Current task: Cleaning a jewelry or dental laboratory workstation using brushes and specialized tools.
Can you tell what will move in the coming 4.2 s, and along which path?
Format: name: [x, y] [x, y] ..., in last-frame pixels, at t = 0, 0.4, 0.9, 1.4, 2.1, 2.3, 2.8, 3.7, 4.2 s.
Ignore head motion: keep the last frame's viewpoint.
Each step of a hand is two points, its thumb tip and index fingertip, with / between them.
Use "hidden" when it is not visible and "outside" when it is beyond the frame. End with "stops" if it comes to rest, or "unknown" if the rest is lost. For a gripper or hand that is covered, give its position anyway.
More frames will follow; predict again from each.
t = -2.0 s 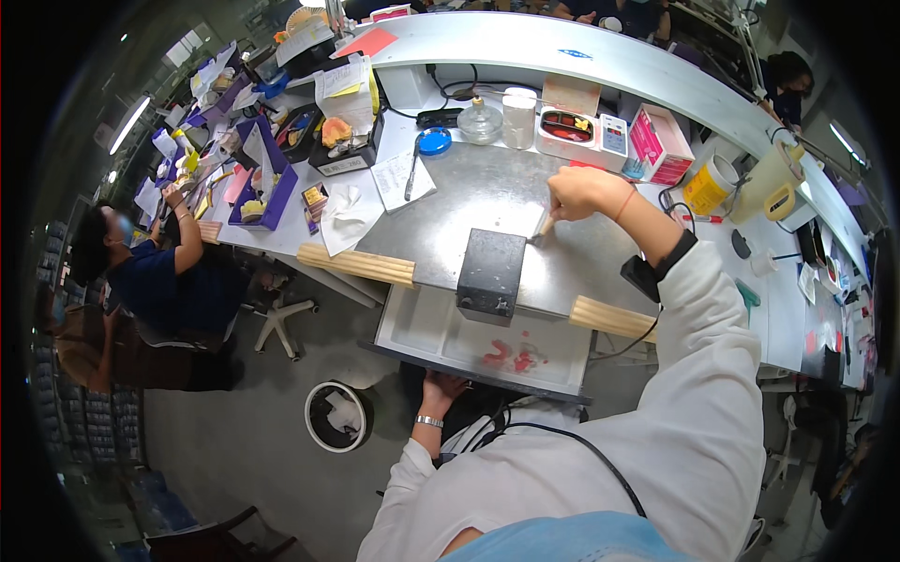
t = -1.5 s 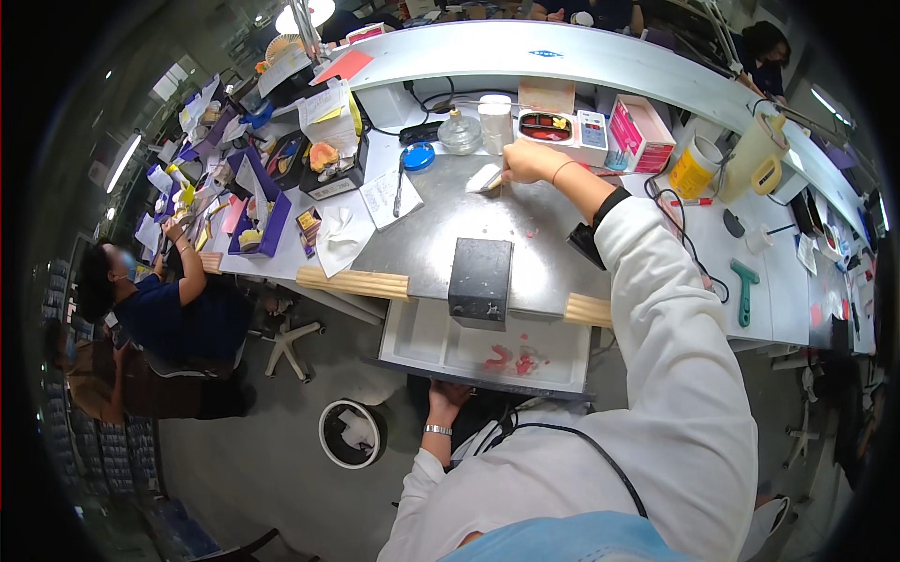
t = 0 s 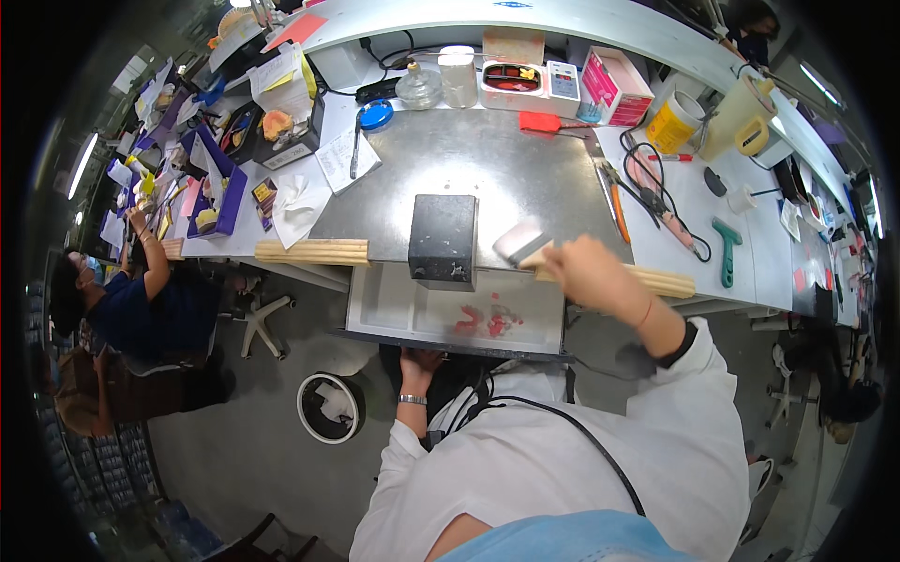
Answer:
wooden-handled flat brush: [534, 251] [538, 274] [460, 246] [497, 314] [477, 282] [499, 276] [505, 297] [537, 253] [501, 281]
right hand: [551, 262]/[547, 252] [558, 295]/[553, 279] [495, 272]/[478, 244] [525, 349]/[517, 315] [520, 293]/[504, 276] [549, 289]/[530, 276] [540, 321]/[533, 307] [568, 275]/[562, 262] [521, 301]/[528, 295]

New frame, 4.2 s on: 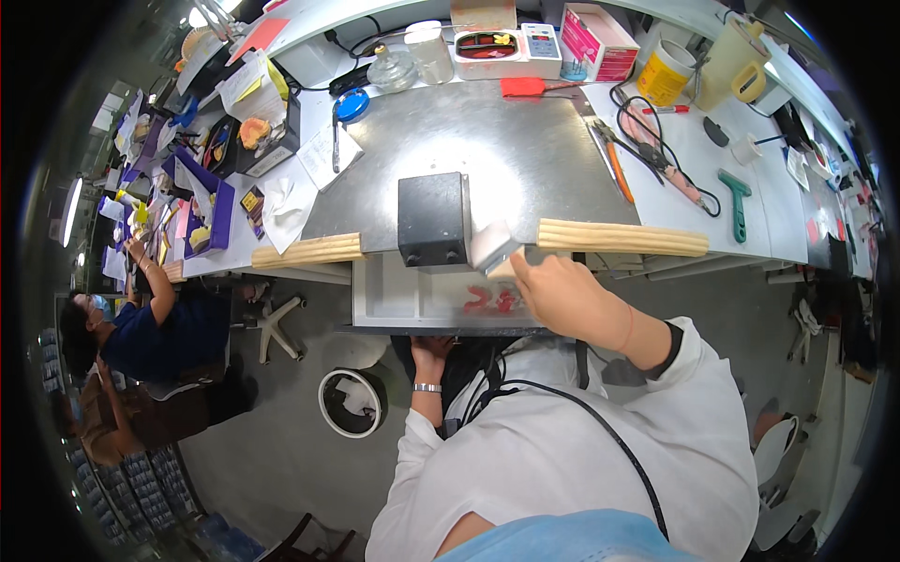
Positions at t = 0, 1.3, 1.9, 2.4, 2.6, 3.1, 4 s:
wooden-handled flat brush: [501, 257] [509, 260] [513, 198] [436, 235] [421, 245] [398, 152] [388, 147]
left hand: [411, 325]/[433, 315] [409, 327]/[430, 316] [412, 326]/[434, 315] [412, 325]/[446, 311] [411, 326]/[447, 311] [415, 323]/[454, 307] [417, 325]/[462, 311]
right hand: [525, 276]/[531, 269] [546, 269]/[532, 267] [548, 227]/[536, 209] [494, 260]/[461, 234] [473, 245]/[446, 226] [418, 130]/[410, 122] [382, 141]/[375, 129]

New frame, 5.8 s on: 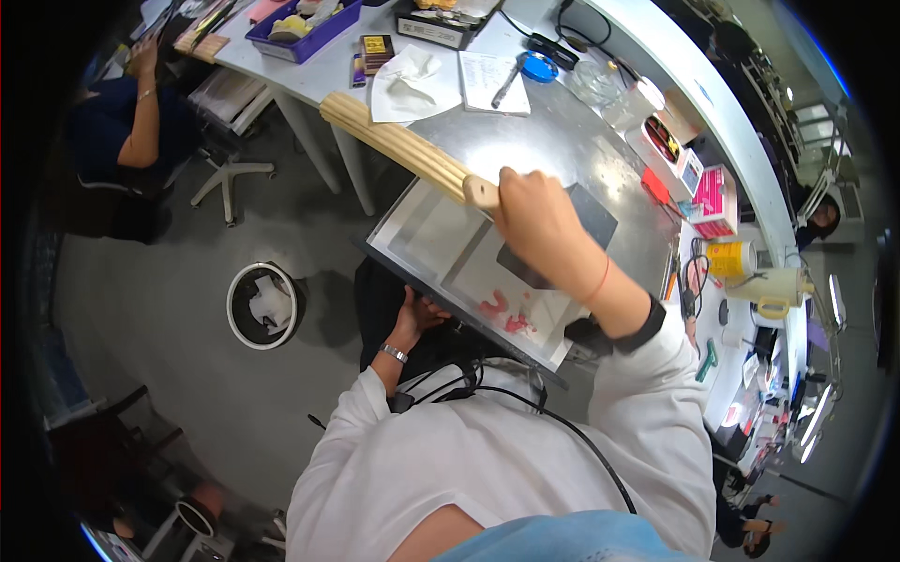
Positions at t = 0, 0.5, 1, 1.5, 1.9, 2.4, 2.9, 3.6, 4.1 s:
wooden-handled flat brush: [480, 194] [470, 261] [618, 253] [591, 259] [649, 296] [630, 266] [622, 215] [608, 250] [630, 274]
left hand: [404, 283]/[445, 295] [401, 279]/[437, 289] [392, 285]/[411, 289] [403, 297]/[407, 301] [417, 302]/[414, 310] [426, 312]/[418, 319] [441, 327]/[425, 327] [446, 336]/[426, 332] [474, 347]/[456, 343]
right hand: [507, 208]/[508, 199] [488, 244]/[482, 200] [613, 280]/[612, 251] [583, 267]/[577, 252] [634, 278]/[640, 256] [612, 271]/[604, 259] [601, 226]/[591, 211] [604, 263]/[595, 248] [615, 269]/[619, 256]

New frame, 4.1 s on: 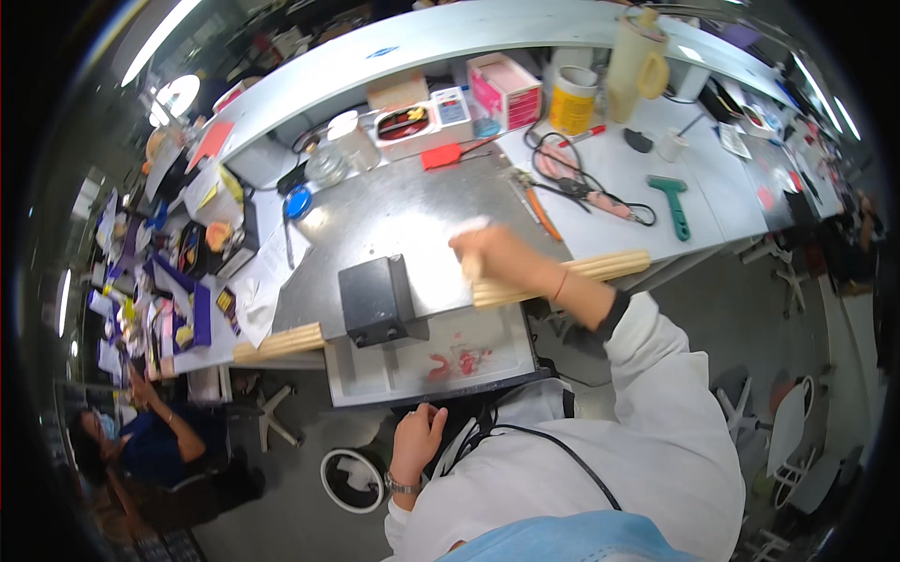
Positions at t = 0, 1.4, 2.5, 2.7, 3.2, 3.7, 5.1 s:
wooden-handled flat brush: [471, 253] [610, 170] stops
green scraper: [672, 201] [671, 192] [448, 201] [424, 196] [416, 193] [412, 201] [418, 213]
left hand: [444, 411]/[435, 418] outside unknown
right hand: [465, 259]/[454, 249] [676, 201]/[693, 204] [453, 201]/[493, 183] [432, 195]/[472, 180] [424, 190]/[461, 173] [424, 200]/[459, 172] [433, 204]/[474, 184]

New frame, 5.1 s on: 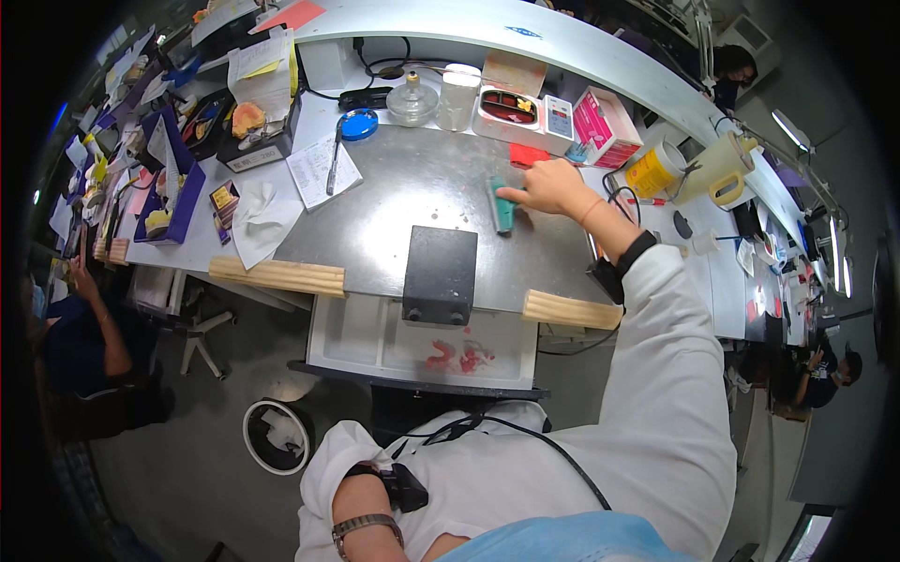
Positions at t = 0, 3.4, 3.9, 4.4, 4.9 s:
green scraper: [503, 202] [469, 180] [445, 184] [451, 203] [450, 170]
right hand: [504, 197]/[545, 196] [459, 178]/[497, 168] [433, 186]/[467, 162] [445, 210]/[472, 175] [438, 203]/[440, 188]

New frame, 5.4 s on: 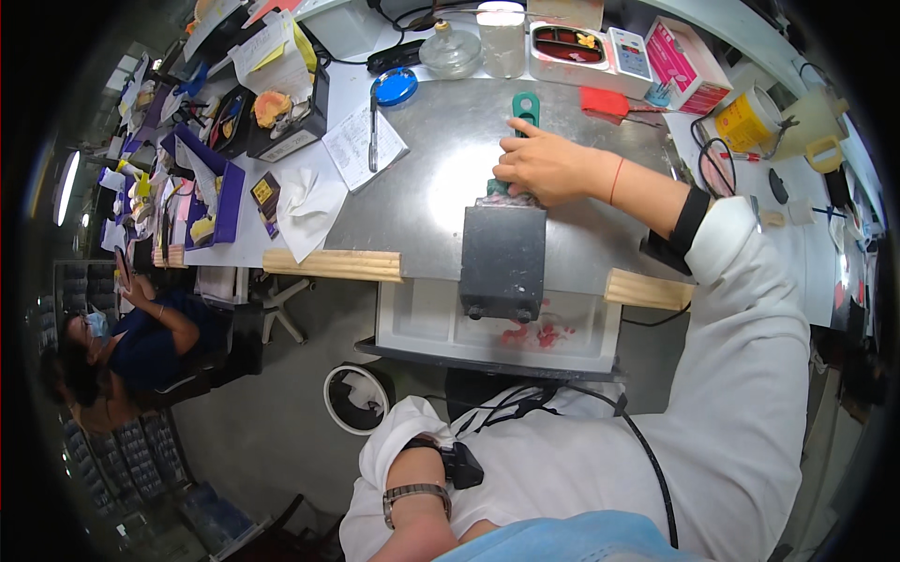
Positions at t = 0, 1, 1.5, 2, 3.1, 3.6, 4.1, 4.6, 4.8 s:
green scraper: [520, 146] [528, 135] [527, 127] [525, 142] [573, 165] [587, 171] [601, 224] [581, 304] [568, 313]
right hand: [517, 186]/[513, 175] [508, 184]/[517, 170] [504, 175]/[514, 161] [523, 196]/[527, 181] [553, 206]/[560, 193] [554, 191]/[569, 182] [577, 224]/[595, 217] [575, 293]/[586, 285] [564, 309]/[575, 300]

